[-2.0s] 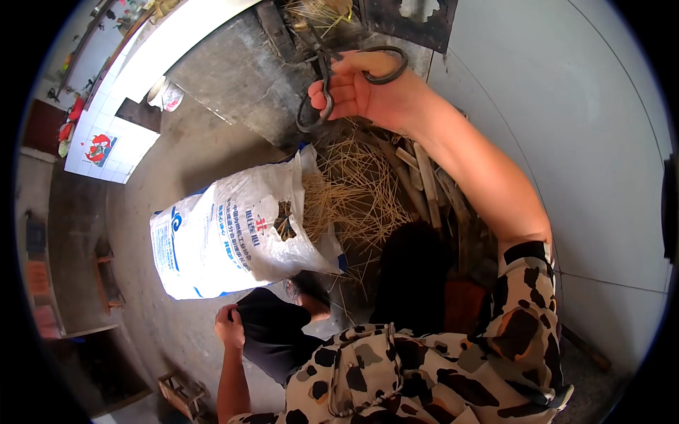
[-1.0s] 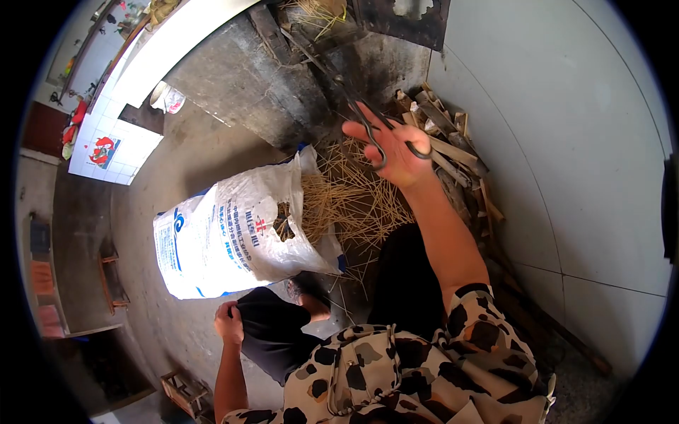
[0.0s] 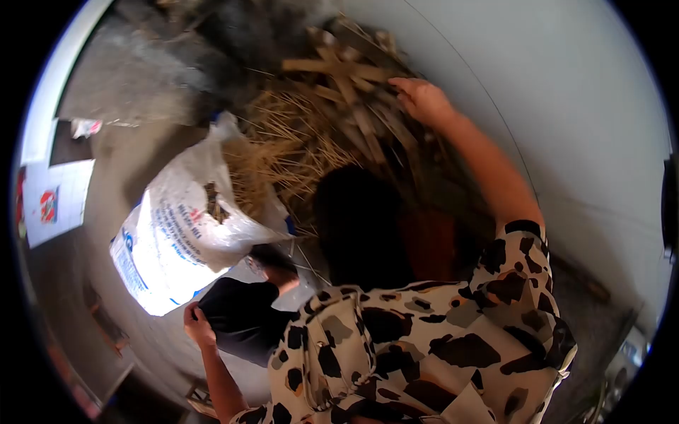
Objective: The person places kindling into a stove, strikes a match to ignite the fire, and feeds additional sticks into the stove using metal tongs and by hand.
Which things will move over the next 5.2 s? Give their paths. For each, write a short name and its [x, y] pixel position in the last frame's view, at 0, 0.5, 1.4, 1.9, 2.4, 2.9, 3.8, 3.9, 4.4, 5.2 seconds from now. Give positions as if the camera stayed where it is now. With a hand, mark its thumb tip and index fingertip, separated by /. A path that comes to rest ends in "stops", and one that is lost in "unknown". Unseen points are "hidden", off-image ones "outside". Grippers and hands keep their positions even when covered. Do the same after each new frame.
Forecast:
dark rubber fire-starter piece: hidden [461, 261] [459, 253] [459, 173] [215, 155] [240, 184] [259, 204] [258, 203] [256, 197] [206, 220]
red matchbox: hidden hidden hidden hidden hidden hidden hidden outside outside [259, 192]
left hand: [196, 309]/[196, 304] [201, 266]/[200, 265] [209, 269]/[207, 262] [269, 268]/[265, 267] [209, 158]/[232, 152] [208, 196]/[221, 183] [239, 207]/[239, 203] [239, 207]/[239, 203] [240, 205]/[236, 194] [208, 229]/[228, 228]
right hand: [404, 98]/[399, 90] [472, 256]/[472, 256] [463, 253]/[461, 258] [470, 190]/[471, 196] [254, 138]/[252, 127] [248, 166]/[228, 122] outside outside unknown

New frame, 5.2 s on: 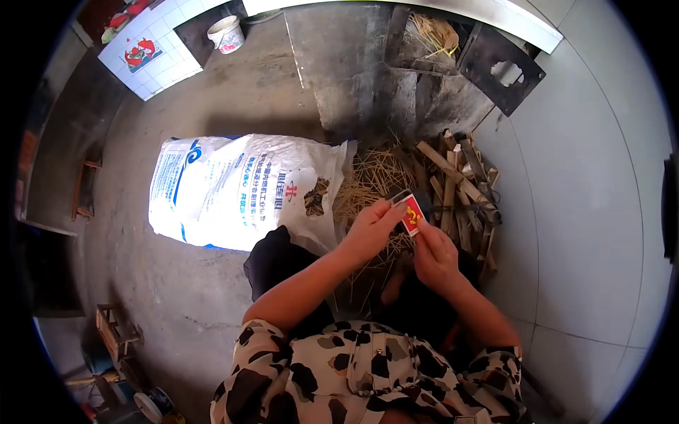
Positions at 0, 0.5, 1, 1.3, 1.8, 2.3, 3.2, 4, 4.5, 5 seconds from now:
dark rubber fire-starter piece: [397, 201] [375, 277] [371, 317] [374, 319] [396, 288] [406, 286] [395, 254] [377, 255] [381, 277] [379, 283]
red matchbox: [411, 214] [362, 267] [360, 301] [362, 303] [379, 282] [390, 275] [409, 262] [394, 257] [381, 257] [378, 264]
wooden matchstick: hidden hidden hidden hidden [413, 258] [420, 260] [433, 248] [402, 286] [452, 256] [447, 263]
left hand: [401, 207]/[407, 217] [365, 262]/[365, 269] [361, 301]/[368, 297] [363, 303]/[370, 300] [379, 283]/[381, 287] [391, 279]/[394, 283] [403, 294]/[402, 263] [383, 281]/[383, 258] [374, 277]/[377, 260] [370, 281]/[375, 264]
right hand: [419, 240]/[418, 230] [398, 270]/[391, 262] [380, 297]/[377, 294] [382, 302]/[379, 296] [415, 271]/[410, 256] [413, 269]/[415, 263] [429, 254]/[426, 250] [403, 298]/[402, 293] [445, 268]/[442, 262] [450, 267]/[452, 247]

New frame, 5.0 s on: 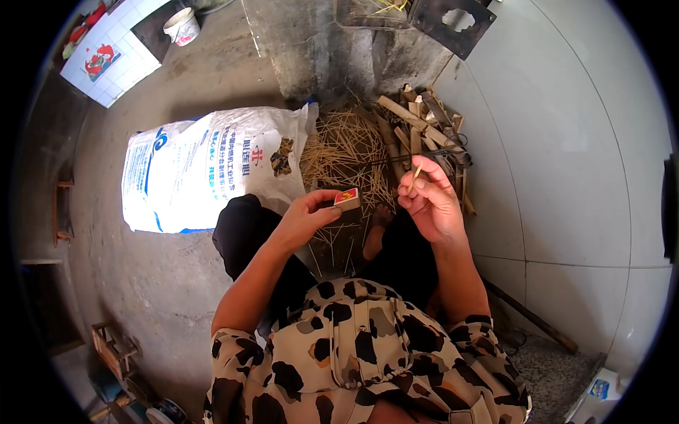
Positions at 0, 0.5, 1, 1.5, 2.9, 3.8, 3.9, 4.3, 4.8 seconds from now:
dark rubber fire-starter piece: [349, 215] [356, 208] [365, 210] [375, 209] [350, 193] [231, 94] [215, 57] outside [261, 68]
red matchbox: [347, 199] [351, 193] [357, 195] [365, 197] [344, 178] [255, 86] [237, 54] outside hidden
wooden matchstick: [415, 177] [395, 183] [377, 193] [384, 189] [355, 168] [405, 120] [403, 115] [391, 93] [374, 100]
left hand: [339, 212]/[342, 197] [340, 208]/[348, 190] [347, 207]/[354, 190] [356, 206]/[366, 191] [333, 187]/[344, 176] [247, 99]/[244, 82] [231, 69]/[224, 52] outside [244, 73]/[249, 55]
right hand: [419, 181]/[417, 160] [399, 186]/[400, 173] [390, 196]/[388, 187] [398, 193]/[397, 184] [373, 166]/[370, 159] [410, 117]/[412, 112] [409, 113]/[411, 108] [399, 92]/[402, 88] [383, 100]/[385, 99]

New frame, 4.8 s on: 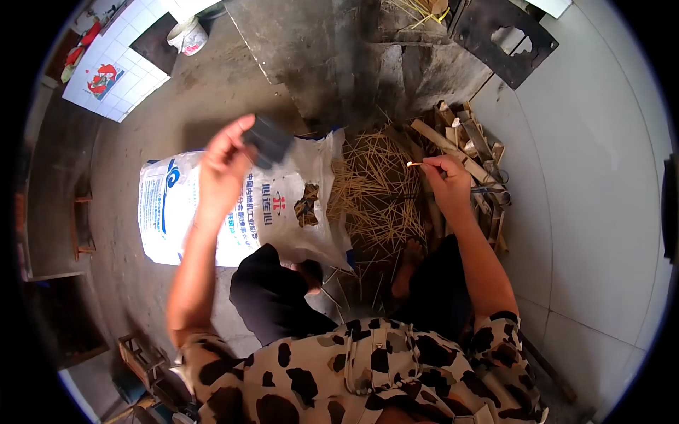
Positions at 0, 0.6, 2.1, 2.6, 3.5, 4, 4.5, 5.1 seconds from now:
dark rubber fire-starter piece: [267, 140] [324, 201] [351, 205] stops
wooden matchstick: [416, 163] [405, 188] [385, 207] [384, 207] [383, 205] [381, 204] stops
left hand: [245, 150]/[248, 122] [302, 206]/[303, 195] [333, 202]/[334, 197] [334, 201]/[336, 196] [333, 200]/[333, 193] stops
right hand: [427, 165]/[429, 162] [413, 191]/[414, 189] [396, 212]/[398, 209] [395, 210]/[395, 209] [393, 208]/[394, 207] [390, 212]/[391, 210] stops

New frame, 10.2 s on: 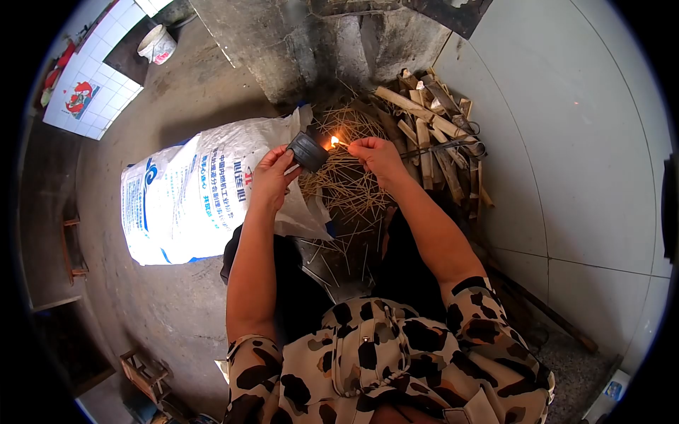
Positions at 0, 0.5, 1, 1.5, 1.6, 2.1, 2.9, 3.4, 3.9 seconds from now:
long black metal fire tongs: [430, 148] [430, 148] [430, 148] [430, 148] [430, 148] [430, 146] [411, 171] [458, 173] [389, 208]
dark rubber fire-starter piece: hidden [310, 151] [308, 150] [308, 145] [306, 144] [309, 134] [298, 129] [288, 127] [271, 132]
right hand: [350, 149]/[351, 149] [346, 153]/[348, 153] [346, 153]/[348, 153] [354, 144]/[352, 144] [361, 138]/[359, 144] [475, 150]/[473, 141] [462, 181]/[455, 172] [496, 247]/[479, 220] [466, 287]/[449, 251]

